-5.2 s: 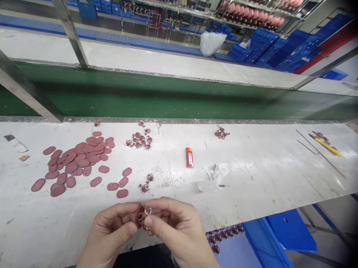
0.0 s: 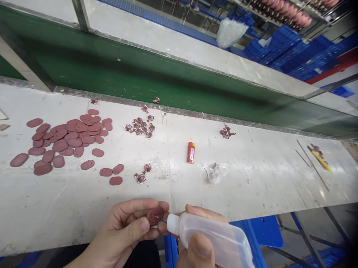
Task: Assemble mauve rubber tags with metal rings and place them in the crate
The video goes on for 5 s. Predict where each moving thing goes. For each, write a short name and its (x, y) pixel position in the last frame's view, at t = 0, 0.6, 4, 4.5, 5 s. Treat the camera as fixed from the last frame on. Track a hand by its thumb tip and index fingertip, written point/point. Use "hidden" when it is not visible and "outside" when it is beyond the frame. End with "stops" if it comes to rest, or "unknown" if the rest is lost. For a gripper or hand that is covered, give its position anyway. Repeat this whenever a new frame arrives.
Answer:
maroon ornament with metal rings: (157, 100) (157, 100) hidden (264, 188) (155, 208)
translucent glue bottle: hidden (216, 242) (211, 179) stops

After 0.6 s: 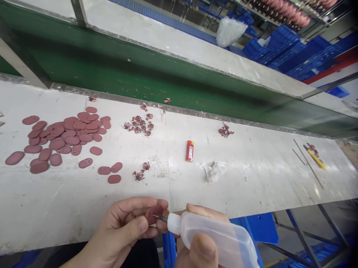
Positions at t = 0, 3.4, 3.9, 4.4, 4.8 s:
maroon ornament with metal rings: (167, 100) hidden (266, 185) (156, 206) (158, 207)
translucent glue bottle: (215, 238) (210, 177) stops
right hand: (204, 228)/(195, 212) (248, 71)/(248, 69) (255, 171)/(251, 167) (168, 214)/(161, 206) (167, 218)/(163, 213)

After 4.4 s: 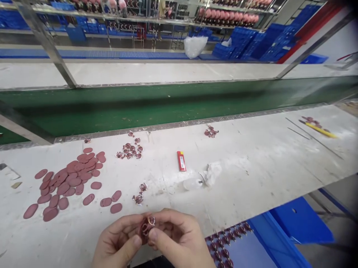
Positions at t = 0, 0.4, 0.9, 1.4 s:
right hand: (148, 227)/(147, 222) (148, 231)/(147, 228) (141, 238)/(146, 228) (139, 237)/(144, 227)

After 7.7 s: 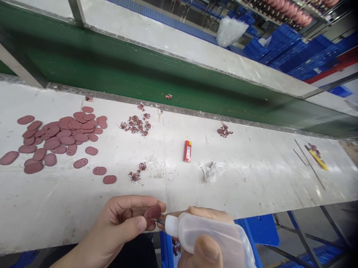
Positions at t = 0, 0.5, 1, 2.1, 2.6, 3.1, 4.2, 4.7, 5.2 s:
mauve oval rubber tag: (153, 214) (152, 214) (152, 213) hidden hidden (136, 204) (142, 214) (140, 211) (141, 209)
maroon ornament with metal rings: (168, 96) (168, 96) (168, 96) (168, 96) (240, 66) hidden (146, 208) (145, 206) (146, 203)
translucent glue bottle: hidden hidden (221, 240) (188, 179) stops

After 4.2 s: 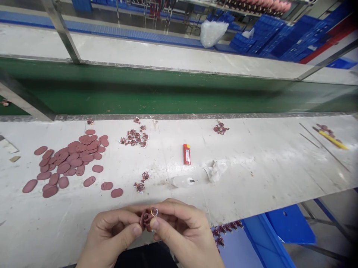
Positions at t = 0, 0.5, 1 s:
right hand: (147, 223)/(145, 209) (147, 217)/(144, 211) (147, 215)/(147, 208)

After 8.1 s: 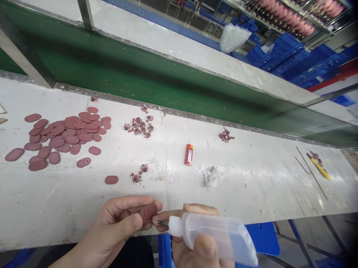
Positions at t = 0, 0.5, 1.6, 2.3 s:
mauve oval rubber tag: (148, 212) (121, 194) (127, 201) (128, 201)
maroon ornament with metal rings: (144, 168) (144, 168) (133, 204) (136, 202)
translucent glue bottle: (215, 236) hidden (200, 182) (200, 182)
left hand: (143, 210)/(150, 200) (115, 189)/(119, 182) (124, 203)/(126, 188) (127, 204)/(123, 209)
right hand: (206, 230)/(189, 209) (221, 189)/(190, 182) (134, 200)/(132, 202) (135, 204)/(132, 200)

